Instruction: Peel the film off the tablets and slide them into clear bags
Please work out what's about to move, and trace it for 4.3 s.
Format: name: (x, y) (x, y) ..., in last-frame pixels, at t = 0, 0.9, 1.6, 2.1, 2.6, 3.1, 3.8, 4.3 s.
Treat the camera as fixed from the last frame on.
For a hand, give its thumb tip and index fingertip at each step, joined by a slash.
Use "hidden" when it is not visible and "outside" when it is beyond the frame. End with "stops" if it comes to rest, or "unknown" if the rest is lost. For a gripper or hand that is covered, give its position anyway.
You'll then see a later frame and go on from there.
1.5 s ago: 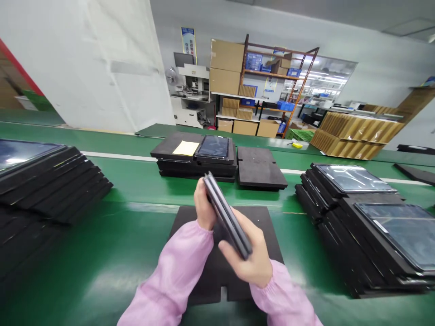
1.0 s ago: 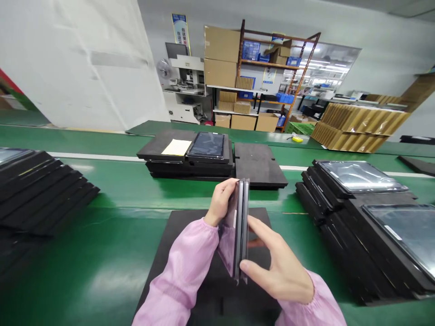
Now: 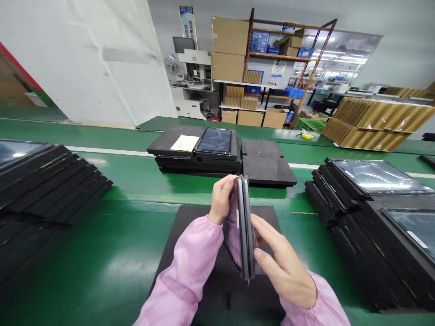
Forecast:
grey tablet in clear film: (249, 227) (254, 211) (257, 211) (257, 215) (256, 214) (258, 208) (255, 209) (253, 208)
grey tablet in clear film: (238, 227) (243, 217) (246, 215) (245, 218) (245, 218) (245, 213) (242, 213) (241, 211)
left hand: (235, 174)/(241, 187) (233, 172)/(239, 180) (236, 174)/(241, 180) (234, 174)/(242, 174) (233, 175)/(242, 177) (233, 172)/(242, 172) (233, 170)/(240, 171) (231, 169)/(238, 170)
right hand: (255, 250)/(239, 209) (254, 221)/(244, 201) (255, 217)/(242, 201) (255, 235)/(242, 201) (256, 222)/(243, 200) (260, 216)/(245, 198) (260, 232)/(240, 199) (253, 246)/(241, 197)

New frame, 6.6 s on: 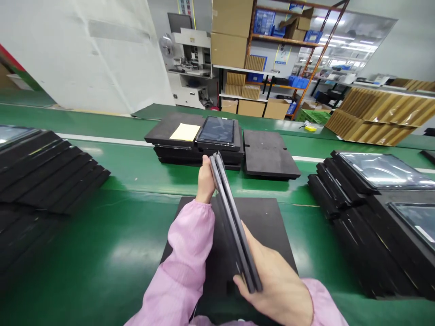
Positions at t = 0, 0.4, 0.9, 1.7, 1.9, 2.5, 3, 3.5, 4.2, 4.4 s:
grey tablet in clear film: (237, 220) (245, 209) (248, 207) (251, 206) (252, 208) (253, 236) (259, 247) (265, 256) (266, 258) (269, 260)
grey tablet in clear film: (230, 223) (233, 212) (237, 210) (239, 209) (240, 211) (243, 235) (249, 245) (255, 256) (255, 257) (258, 258)
left hand: (204, 151)/(216, 172) (213, 152)/(216, 174) (218, 152)/(219, 173) (218, 152)/(217, 174) (219, 151)/(218, 174) (235, 162)/(244, 178) (256, 178)/(271, 177) (261, 248)/(269, 174) (262, 236)/(279, 186) (276, 233)/(283, 190)
right hand: (242, 288)/(231, 219) (256, 280)/(235, 217) (257, 250)/(240, 220) (263, 230)/(246, 218) (262, 232)/(246, 221) (251, 232)/(245, 191) (258, 220)/(260, 177) (260, 234)/(264, 190) (263, 226)/(268, 195) (266, 224)/(270, 198)

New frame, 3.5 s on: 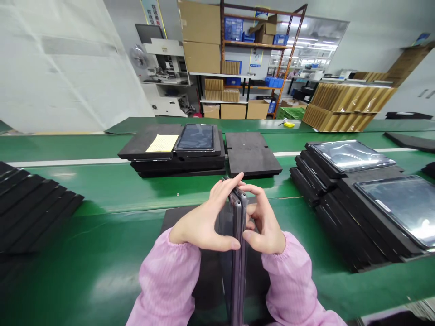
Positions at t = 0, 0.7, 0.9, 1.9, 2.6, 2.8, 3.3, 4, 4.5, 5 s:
grey tablet in clear film: (243, 254) (243, 255) (245, 257) (255, 243) (233, 214) (227, 217) (227, 212) (229, 213) (232, 223) (238, 231)
grey tablet in clear film: (233, 255) (233, 257) (234, 257) (237, 240) (223, 218) (217, 219) (218, 215) (219, 217) (222, 226) (227, 232)
left hand: (240, 247)/(242, 174) (240, 235)/(252, 184) (249, 230)/(255, 188) (222, 173)/(230, 167) (203, 172)/(216, 181) (200, 172)/(215, 179) (200, 170)/(213, 177) (203, 170)/(216, 177) (206, 177)/(218, 183) (212, 188)/(224, 189)
right hand: (238, 233)/(238, 190) (238, 225)/(242, 194) (240, 223)/(244, 197) (242, 216)/(249, 187) (226, 271)/(216, 206) (225, 268)/(215, 199) (236, 234)/(218, 197) (235, 253)/(219, 198) (232, 254)/(219, 198) (230, 251)/(224, 203)

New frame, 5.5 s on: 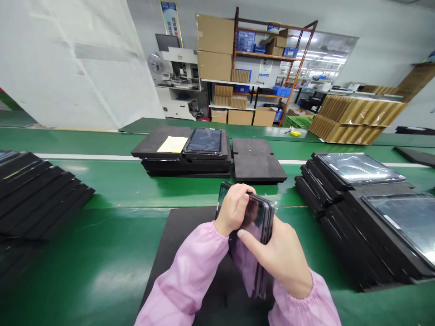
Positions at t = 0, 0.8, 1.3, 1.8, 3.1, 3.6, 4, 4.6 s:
grey tablet in clear film: (262, 244) (247, 230) (253, 231) (224, 219) (229, 217) (202, 242) (226, 239) (222, 232)
grey tablet in clear film: (246, 246) (236, 229) (235, 227) (216, 224) (219, 222) (186, 250) (192, 255) (195, 242)
left hand: (247, 192)/(254, 200) (229, 176)/(236, 187) (217, 174)/(224, 181) unknown
right hand: (239, 231)/(247, 221) (233, 235)/(231, 195) (244, 223)/(237, 211) (231, 274)/(224, 252) (246, 291)/(236, 259) (225, 250)/(221, 222) (241, 242)/(241, 234) (250, 228)/(253, 235)

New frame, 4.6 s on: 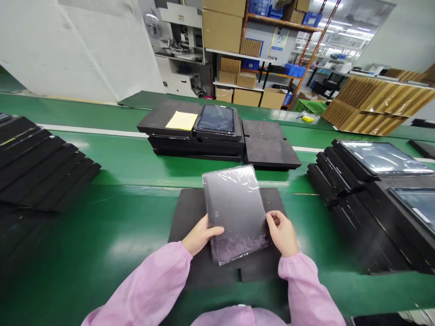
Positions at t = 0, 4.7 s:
grey tablet in clear film: (236, 214) (284, 207)
grey tablet in clear film: (209, 222) (226, 222)
left hand: (226, 229)/(226, 211) (206, 239)/(205, 225)
right hand: (265, 212)/(266, 218) (248, 236)/(248, 236)

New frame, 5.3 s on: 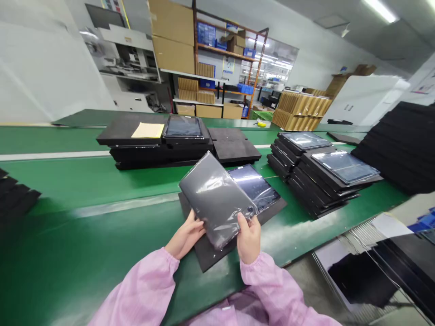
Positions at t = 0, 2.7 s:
grey tablet in clear film: (255, 187) (300, 166)
grey tablet in clear film: (217, 199) (263, 112)
black foam tray: (232, 216) (284, 134)
left hand: (202, 221)/(201, 201) (251, 114)/(259, 120)

